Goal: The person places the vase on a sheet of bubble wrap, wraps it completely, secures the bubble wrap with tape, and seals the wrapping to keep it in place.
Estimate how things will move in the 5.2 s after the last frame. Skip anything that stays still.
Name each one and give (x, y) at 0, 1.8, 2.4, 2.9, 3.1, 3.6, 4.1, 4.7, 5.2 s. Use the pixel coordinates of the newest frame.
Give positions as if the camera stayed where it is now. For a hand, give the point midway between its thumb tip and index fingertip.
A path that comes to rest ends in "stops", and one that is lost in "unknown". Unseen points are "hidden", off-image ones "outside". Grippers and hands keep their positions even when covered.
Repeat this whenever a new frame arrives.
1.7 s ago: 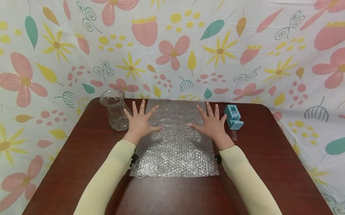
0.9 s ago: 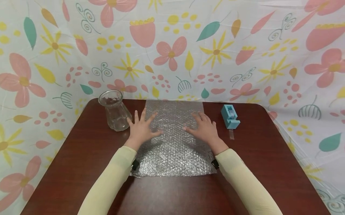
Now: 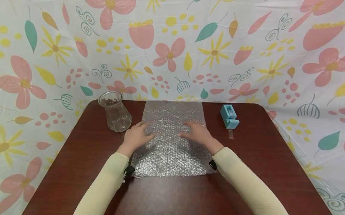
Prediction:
left hand: (159, 128) (116, 125) (115, 118) (118, 114) (120, 113) stops
right hand: (187, 129) (169, 132) (165, 132) (164, 132) (163, 132) (161, 132) stops

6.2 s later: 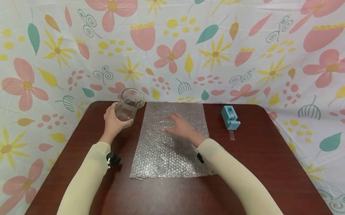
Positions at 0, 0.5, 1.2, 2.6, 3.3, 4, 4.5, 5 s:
clear glass vase: (128, 106) (142, 109) (162, 118) (173, 127) (174, 131) (174, 135) (174, 140) (172, 148)
left hand: (131, 112) (140, 113) (159, 120) (176, 128) (179, 129) (178, 133) (180, 141) (177, 148)
right hand: (170, 124) (179, 118) (181, 118) (181, 128) (184, 130) (184, 134) (184, 140) (182, 149)

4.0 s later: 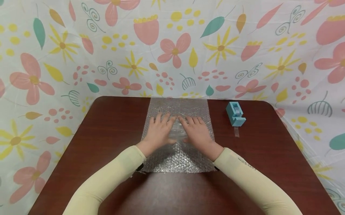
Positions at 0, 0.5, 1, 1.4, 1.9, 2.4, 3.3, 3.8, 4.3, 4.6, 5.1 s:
clear glass vase: (177, 131) (177, 136) (175, 144) (175, 149) (174, 152) (174, 153) (175, 154) (174, 152) stops
left hand: (181, 130) (183, 137) (181, 145) (180, 150) (179, 153) (179, 154) (180, 154) (182, 169) (179, 165) (180, 163) (180, 157)
right hand: (187, 131) (188, 137) (186, 145) (185, 150) stops

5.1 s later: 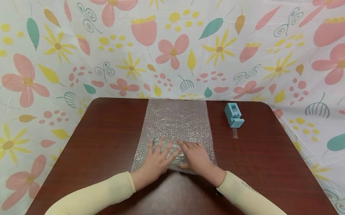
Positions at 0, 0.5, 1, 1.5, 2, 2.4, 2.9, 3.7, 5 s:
clear glass vase: (173, 152) (174, 151) (174, 150) (175, 147) (177, 145) (176, 143) (176, 142) (176, 141) (178, 138)
bubble wrap sheet: (176, 135) (176, 133) (176, 132) (176, 131) (176, 130) (177, 130) (177, 129) stops
left hand: (179, 159) (180, 155) (180, 151) (180, 148) (181, 145) (181, 142) (181, 141) (181, 137) (181, 134)
right hand: (184, 154) (185, 151) (185, 148) (185, 145) (190, 145) (186, 154) (184, 149) (184, 142) (187, 139)

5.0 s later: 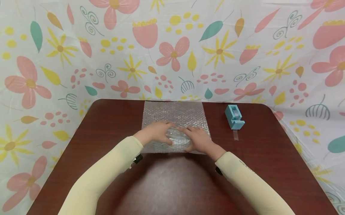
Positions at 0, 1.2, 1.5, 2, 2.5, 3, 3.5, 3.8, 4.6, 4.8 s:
clear glass vase: (177, 139) (176, 141) (176, 140) (176, 138) (177, 137) (177, 136) stops
right hand: (186, 139) (186, 138) (186, 138) (186, 136) (186, 136) (186, 138) (184, 143) (182, 139) stops

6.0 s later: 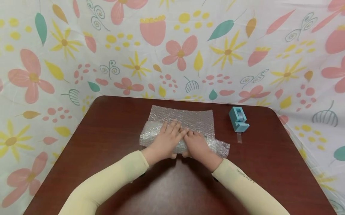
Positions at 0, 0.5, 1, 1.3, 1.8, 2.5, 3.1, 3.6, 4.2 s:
clear glass vase: (181, 143) (178, 140) (178, 140) (179, 140) (178, 137) stops
left hand: (187, 142) (179, 139) (180, 140) (180, 140) (179, 136) (180, 133) (181, 130) stops

